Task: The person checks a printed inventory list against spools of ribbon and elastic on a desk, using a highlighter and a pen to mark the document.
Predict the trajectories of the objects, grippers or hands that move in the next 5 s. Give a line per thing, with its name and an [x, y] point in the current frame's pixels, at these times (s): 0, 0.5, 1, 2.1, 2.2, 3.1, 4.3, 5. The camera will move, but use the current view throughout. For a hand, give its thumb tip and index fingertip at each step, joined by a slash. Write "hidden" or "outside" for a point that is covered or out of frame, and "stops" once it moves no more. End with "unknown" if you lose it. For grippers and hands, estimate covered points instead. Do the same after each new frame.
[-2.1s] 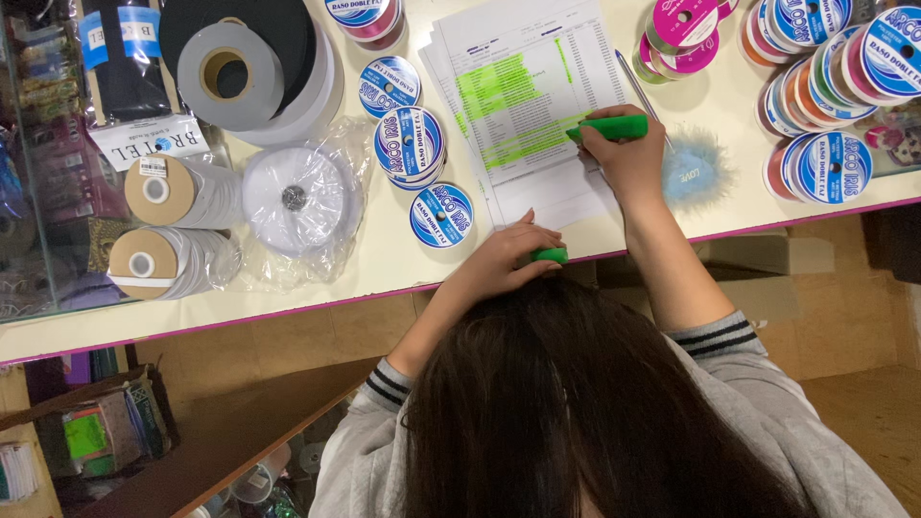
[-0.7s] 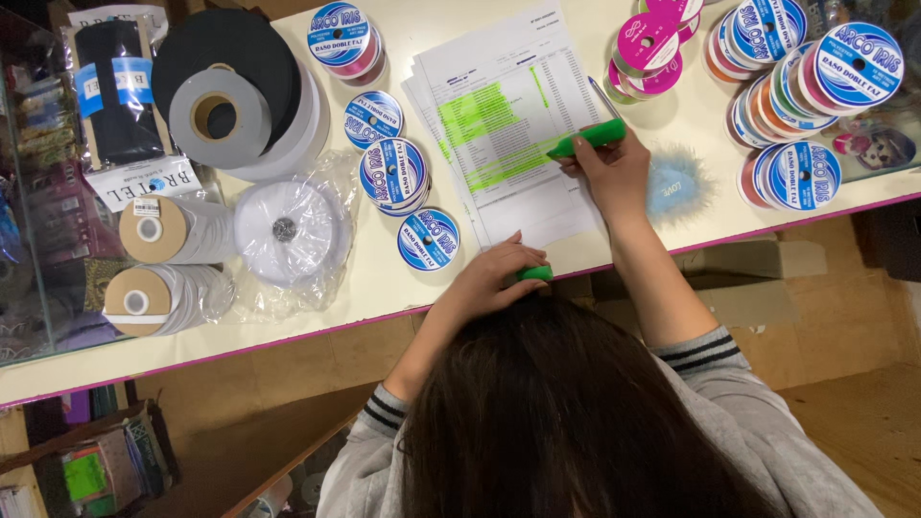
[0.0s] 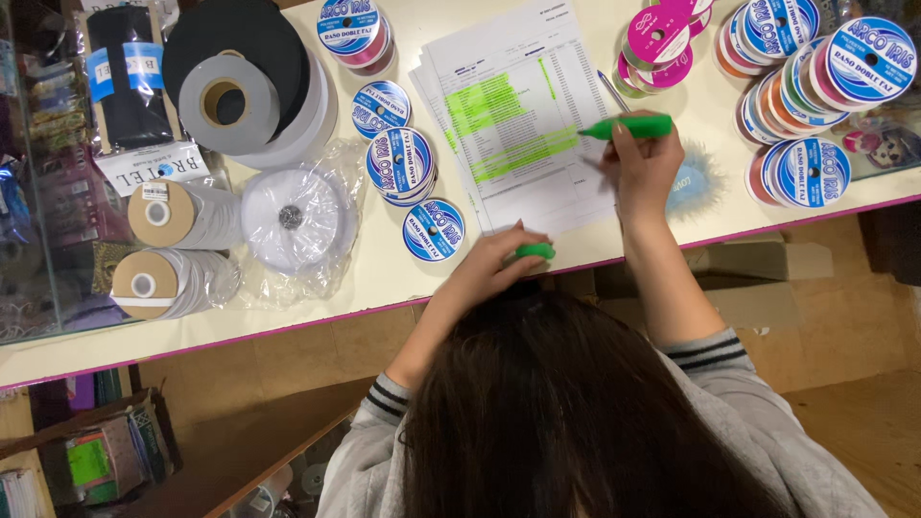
green highlighter: [632, 128] [580, 212] [705, 150] [682, 122] [682, 121] [690, 125] [695, 137] [695, 137]
green highlighter cap: [535, 252] [540, 225] hidden hidden hidden hidden hidden hidden
pen with blue pom-pom: [681, 170] [681, 170] [681, 170] [656, 154] [655, 153] [668, 159] [679, 159] [679, 159]
purple ribbon spool with blue label: [813, 173] [813, 173] [813, 173] [813, 173] [813, 173] [813, 173] [809, 175] [501, 176]
single ribbon spool with blue label: [433, 230] [433, 230] [430, 231] [382, 233] stops
stack of blue-labelled ribbon spools: [400, 164] [400, 164] [400, 164] [376, 165] stops
left hand: [545, 265]/[549, 251] [543, 234]/[545, 216] [514, 249]/[511, 218] [458, 160]/[409, 132] [453, 159]/[410, 129] [431, 48]/[398, 37] [583, 218]/[579, 154] [513, 226]/[465, 144]
right hand: [614, 128]/[621, 123] [566, 222]/[581, 201] [694, 167]/[704, 158] [676, 169]/[675, 154] [669, 168]/[677, 155] [677, 173]/[678, 164] [790, 196]/[840, 197] [602, 188]/[627, 141]

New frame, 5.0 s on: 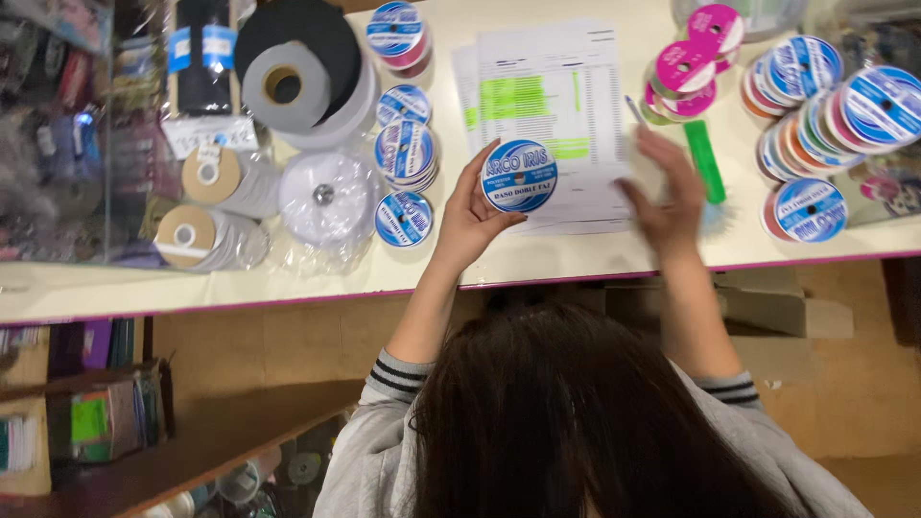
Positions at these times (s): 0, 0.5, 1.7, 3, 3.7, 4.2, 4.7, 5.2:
pen with blue pom-pom: [638, 115] [638, 115] [643, 159] [657, 156] [666, 215] [721, 181] [668, 171] [621, 166]
purple ribbon spool with blue label: [518, 176] [492, 185] [507, 185] [482, 171] [480, 169] [488, 158] [505, 167] [515, 172]
left hand: [523, 218]/[487, 137] [498, 216]/[475, 159] [511, 215]/[485, 153] [493, 198]/[450, 147] [488, 199]/[446, 148] [490, 189]/[449, 140] [489, 183]/[481, 158] [473, 161]/[524, 172]
right hand: [609, 190]/[636, 148] [686, 174]/[700, 160] [661, 193]/[647, 177] [618, 192]/[626, 174] [646, 202]/[662, 180] [727, 181]/[714, 172] [678, 159]/[756, 144] [614, 183]/[633, 159]

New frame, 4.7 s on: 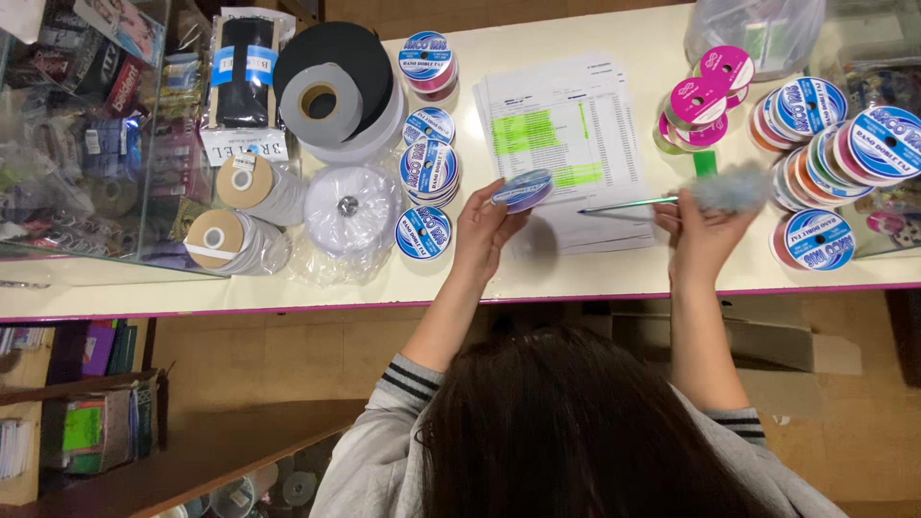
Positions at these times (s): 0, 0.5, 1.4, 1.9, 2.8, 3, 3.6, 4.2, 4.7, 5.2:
pen with blue pom-pom: [676, 200] [633, 193] [661, 196] [661, 196] [661, 196] [661, 196] [661, 196] [624, 198] stops
purple ribbon spool with blue label: [521, 190] [531, 194] [551, 209] [551, 183] [554, 208] [555, 209] [553, 211] [516, 225] [513, 237] [516, 241]
left hand: [505, 204]/[498, 181] [492, 182]/[539, 195] [536, 218]/[541, 202] [549, 241]/[547, 210] [538, 214]/[542, 203] [538, 214]/[543, 202] [535, 215]/[543, 208] [507, 233]/[503, 223] [492, 254]/[512, 231] [527, 242]/[526, 216]
right hand: [686, 189]/[760, 179] [625, 208]/[644, 187] [562, 219]/[579, 190] [547, 228]/[573, 177] [572, 208]/[578, 193] [571, 210]/[577, 194] [567, 213]/[574, 198] [635, 197]/[646, 184] [680, 206]/[688, 192] [638, 214]/[641, 192]

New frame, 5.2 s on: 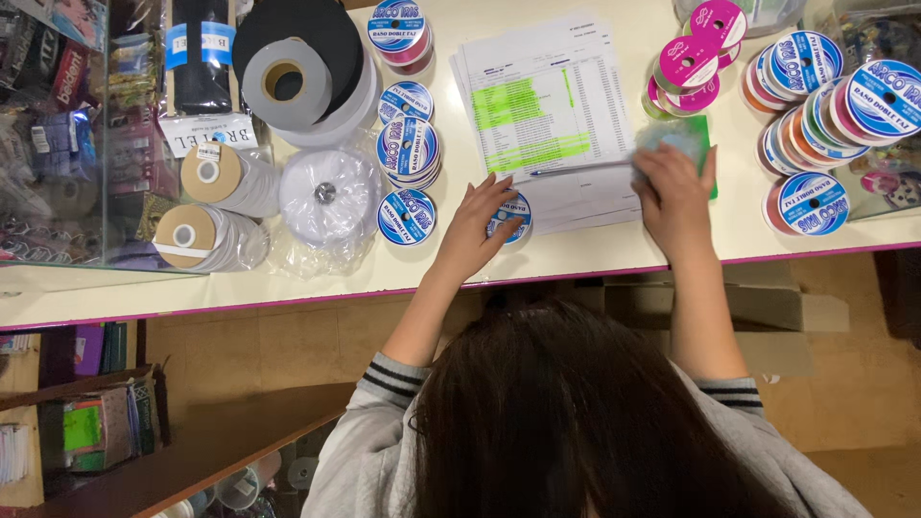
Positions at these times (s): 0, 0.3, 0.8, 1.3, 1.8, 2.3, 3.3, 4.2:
green highlighter: [702, 150] [702, 150] [702, 150] [702, 150] [702, 150] [695, 145] [707, 163] [503, 146]
green highlighter cap: hidden hidden hidden hidden hidden hidden [472, 244] [498, 220]
pen with blue pom-pom: [619, 165] [618, 177] [640, 144] [644, 134] [633, 159] [620, 162] stops
left hand: [518, 218]/[516, 191] [520, 213]/[511, 185] [516, 211]/[497, 177] [523, 219]/[494, 176] [524, 219]/[496, 178] [504, 205]/[482, 164] [497, 246]/[484, 236] [510, 218]/[496, 213]
right hand: [632, 182]/[634, 159] [629, 178]/[630, 176] [650, 170]/[643, 158] [675, 159]/[694, 137] [620, 220]/[632, 175] [688, 158]/[711, 137] [721, 125]/[713, 161] [490, 147]/[500, 141]

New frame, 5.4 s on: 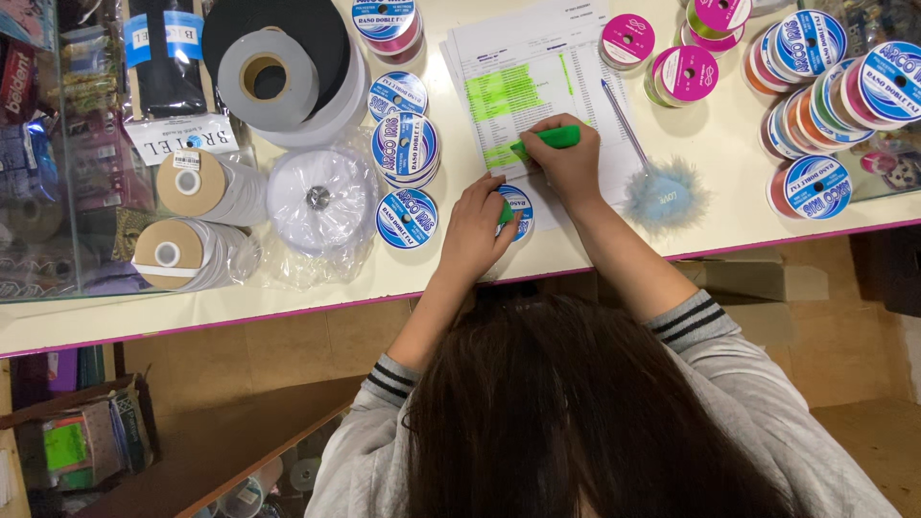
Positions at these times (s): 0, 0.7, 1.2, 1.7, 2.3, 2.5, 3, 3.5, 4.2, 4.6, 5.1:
green highlighter: [551, 140] [579, 131] [597, 127] [614, 125] [629, 121] [636, 119] [610, 151] [583, 213] [713, 159] [705, 158] [704, 146]
green highlighter cap: [505, 213] [505, 214] [505, 213] [506, 213] [505, 213] [505, 213] [504, 200] [542, 221] hidden hidden hidden
purple ribbon spool with blue label: [512, 213] [514, 213] [517, 213] [518, 213] [518, 214] [518, 214] [521, 215] [521, 215] [520, 229] [486, 207] outside
left hand: [519, 211]/[503, 210] [521, 213]/[504, 209] [521, 212]/[505, 210] [521, 213]/[505, 210] [519, 213]/[504, 211] [520, 213]/[503, 211] [514, 205]/[501, 190] [557, 230]/[544, 210] [522, 254]/[502, 186] [500, 237]/[459, 169] [473, 8]/outside
right hand: [521, 141]/[529, 135] [547, 133]/[555, 126] [564, 132]/[573, 126] [579, 125]/[589, 120] [600, 118]/[608, 112] [603, 117]/[613, 111] [587, 152]/[617, 125] [571, 212]/[583, 203] [710, 166]/[714, 164] [701, 165]/[703, 157] [700, 159]/[701, 152]

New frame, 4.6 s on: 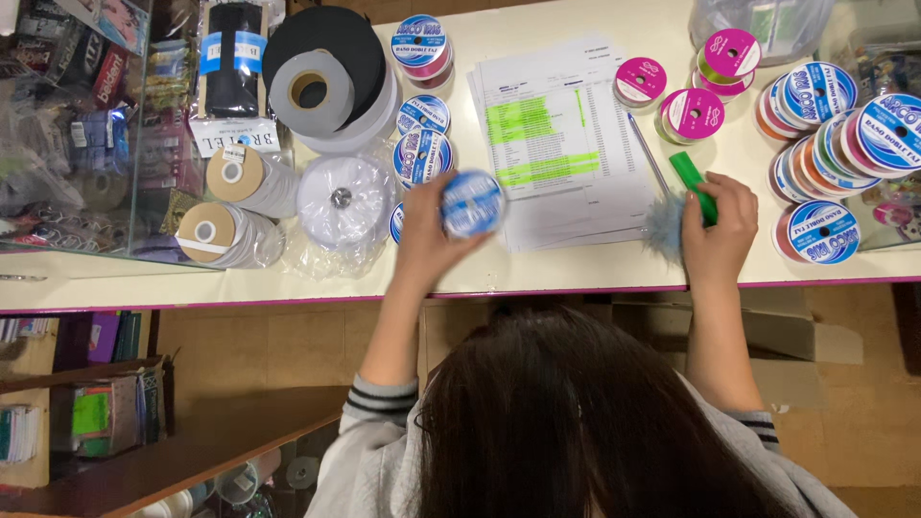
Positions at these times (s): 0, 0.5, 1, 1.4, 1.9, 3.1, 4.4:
purple ribbon spool with blue label: [472, 204] [489, 10] [491, 23] stops
red ribbon spool with blue label: [891, 132] [891, 132] [891, 132] [891, 132] [900, 130] [641, 200] [640, 168]
left hand: [494, 242]/[461, 176] [494, 41]/outside [484, 51]/[483, 20] [542, 75]/[553, 2] [615, 316]/[654, 268] [649, 203]/[679, 186] [667, 170]/[647, 157]
right hand: [695, 195]/[696, 188] [693, 188]/[693, 181] [687, 193]/[689, 188] [712, 176]/[722, 170] [868, 151]/[908, 134] [673, 217]/[676, 203] [628, 203]/[688, 158]

